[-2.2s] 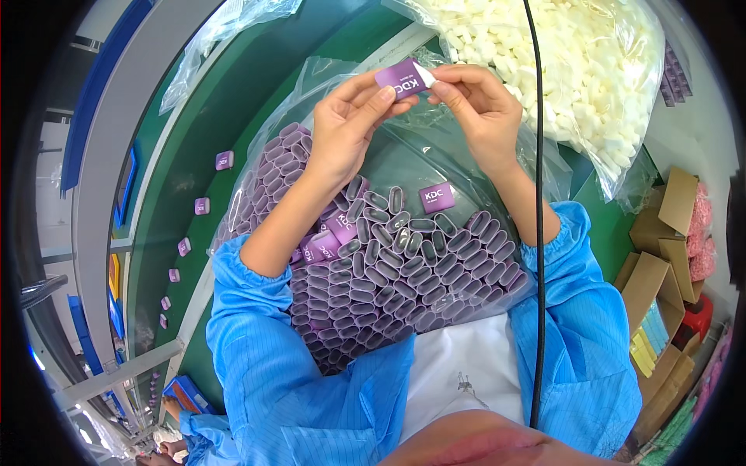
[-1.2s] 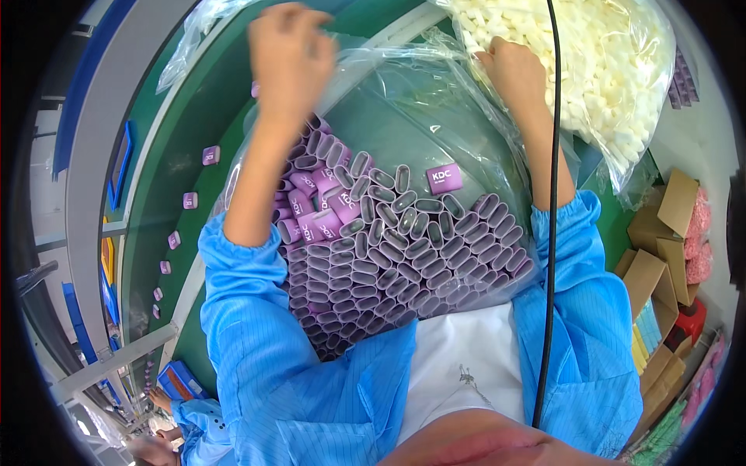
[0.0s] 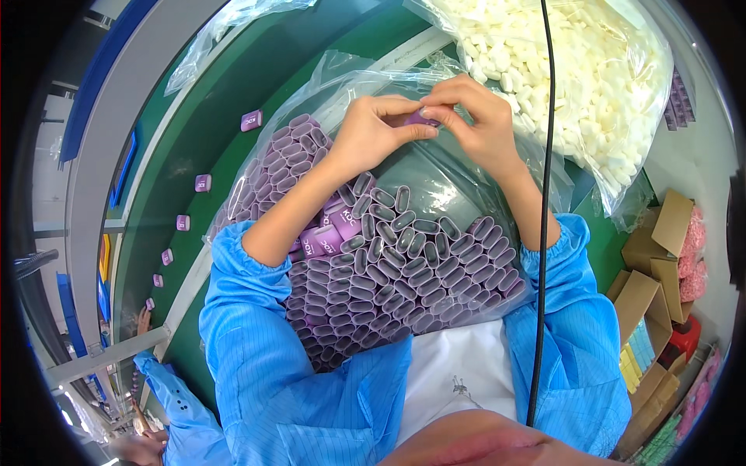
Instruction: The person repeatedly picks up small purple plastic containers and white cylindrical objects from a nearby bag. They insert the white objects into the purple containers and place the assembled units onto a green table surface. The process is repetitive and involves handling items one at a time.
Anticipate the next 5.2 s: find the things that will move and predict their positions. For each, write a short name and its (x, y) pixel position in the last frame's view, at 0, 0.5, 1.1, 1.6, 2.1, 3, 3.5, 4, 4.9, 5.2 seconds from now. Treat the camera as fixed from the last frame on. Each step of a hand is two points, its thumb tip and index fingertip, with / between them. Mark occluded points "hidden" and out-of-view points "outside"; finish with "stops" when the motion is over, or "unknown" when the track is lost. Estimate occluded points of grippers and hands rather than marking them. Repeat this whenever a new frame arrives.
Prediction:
purple KDC sleeve: (421, 118) (416, 108) (417, 109) (412, 127) (414, 115) (272, 119) stops
purple KDC sleeve: hidden hidden hidden hidden hidden hidden (477, 197) (441, 113) (431, 110) (433, 109)
white eraser block: (416, 110) (426, 106) (424, 108) (421, 129) (416, 108) hidden hidden hidden hidden hidden
left hand: (428, 130)/(426, 115) (426, 124)/(429, 101) (417, 119)/(426, 98) (416, 144)/(423, 123) (413, 121)/(422, 104) (446, 142)/(434, 122) (455, 195)/(453, 175) (432, 115)/(428, 99) (415, 106)/(420, 90) (418, 106)/(422, 87)
right hand: (433, 110)/(429, 101) (442, 112)/(444, 102) (436, 105)/(428, 88) (427, 129)/(429, 116) (429, 130)/(433, 117) (544, 169)/(546, 161) (475, 65)/(485, 66) (475, 62)/(484, 61) (440, 104)/(434, 93) (433, 107)/(427, 90)

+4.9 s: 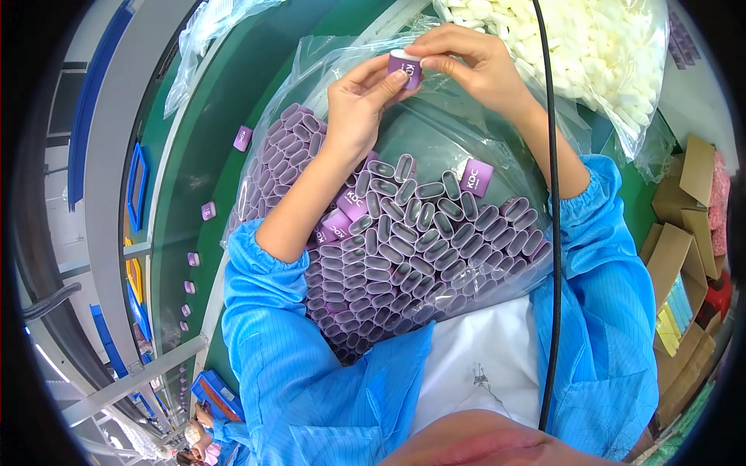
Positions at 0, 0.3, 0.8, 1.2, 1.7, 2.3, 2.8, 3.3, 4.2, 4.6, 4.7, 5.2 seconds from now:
purple KDC sleeve: (404, 71) (405, 69) (392, 57) (260, 101) (216, 199) stops
purple KDC sleeve: (476, 177) (476, 177) (476, 177) (476, 177) (484, 177) (396, 38) (396, 37) (401, 45) (394, 41) (259, 89) (260, 103) (245, 131)
white eraser block: (403, 55) (403, 53) (391, 43) hidden hidden hidden hidden hidden hidden hidden hidden hidden
left hand: (400, 74)/(403, 57) (402, 72)/(404, 53) (373, 52)/(379, 41) (254, 90)/(247, 88) (486, 184)/(472, 164) (396, 43)/(390, 29) (391, 44)/(390, 31) (394, 46)/(397, 33) (386, 42)/(388, 28) (257, 83)/(253, 82) (250, 94)/(240, 91) (464, 178)/(455, 153)
right hand: (424, 66)/(415, 56) (416, 70)/(406, 54) (425, 57)/(422, 43) (457, 19)/(469, 20) (461, 10)/(470, 8) (422, 38)/(418, 29) (426, 39)/(415, 24) (427, 45)/(416, 31) (411, 59)/(404, 26) (469, 19)/(462, 16) (466, 25)/(463, 24) (465, 17)/(462, 4)

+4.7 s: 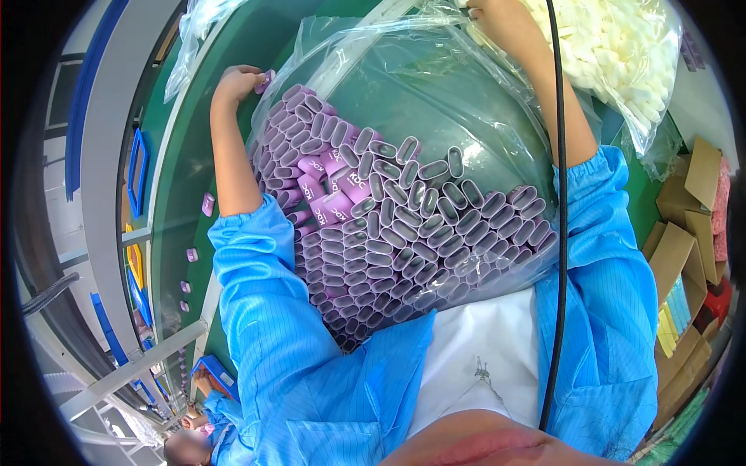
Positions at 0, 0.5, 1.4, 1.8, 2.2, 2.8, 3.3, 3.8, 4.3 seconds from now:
purple KDC sleeve: (266, 82) (248, 106) stops
purple KDC sleeve: (456, 161) (467, 157) (416, 27) (415, 26) (355, 42) (268, 82) stops
purple KDC sleeve: (472, 193) (472, 193) (472, 193) (472, 193) (472, 193) (447, 117) (415, 33) (412, 25) (415, 36)
left hand: (255, 73)/(246, 69) (472, 161)/(463, 136) (413, 33)/(415, 17) (399, 25)/(401, 13) (275, 57)/(266, 54) (440, 122)/(438, 99) (414, 44)/(409, 22) (407, 39)/(408, 17) (411, 48)/(413, 27)
right hand: (479, 9)/(475, 8) (478, 0)/outside (437, 27)/(432, 16) (434, 28)/(434, 13) (503, 0)/(507, 3) (457, 1)/outside (433, 30)/(425, 17) (435, 32)/(427, 14) (436, 40)/(433, 29)

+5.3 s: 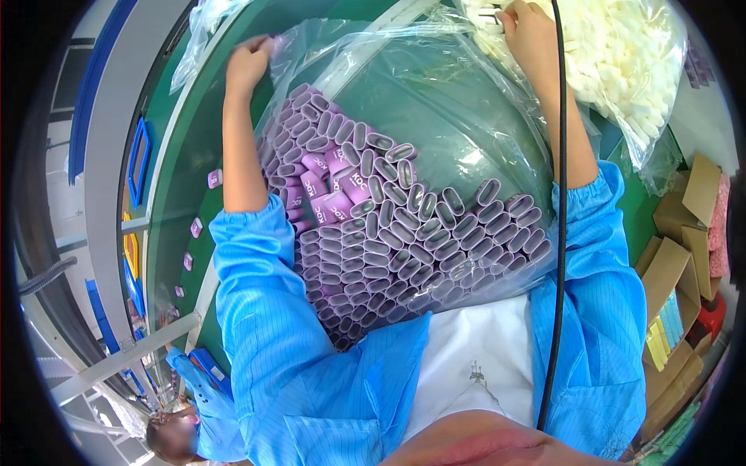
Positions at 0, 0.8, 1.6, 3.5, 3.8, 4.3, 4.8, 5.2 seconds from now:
purple KDC sleeve: (277, 44) (224, 142) stops
purple KDC sleeve: (400, 153) (417, 95) (421, 35) (411, 68) (372, 37) (396, 42) (411, 46) (416, 44)
white eraser block: hidden hidden (440, 27) hidden (443, 53) (434, 47) (425, 41) (419, 31)
left hand: (276, 41)/(273, 38) (417, 94)/(408, 88) (406, 27)/(420, 19) (413, 45)/(431, 59) (367, 22)/(382, 27) (394, 36)/(399, 29) (418, 53)/(421, 35) (411, 42)/(420, 28)
right hand: (503, 9)/(508, 10) (471, 1)/outside (441, 32)/(436, 22) (438, 78)/(437, 71) (458, 66)/(459, 57) (430, 59)/(447, 48) (435, 45)/(434, 37) (442, 51)/(438, 40)

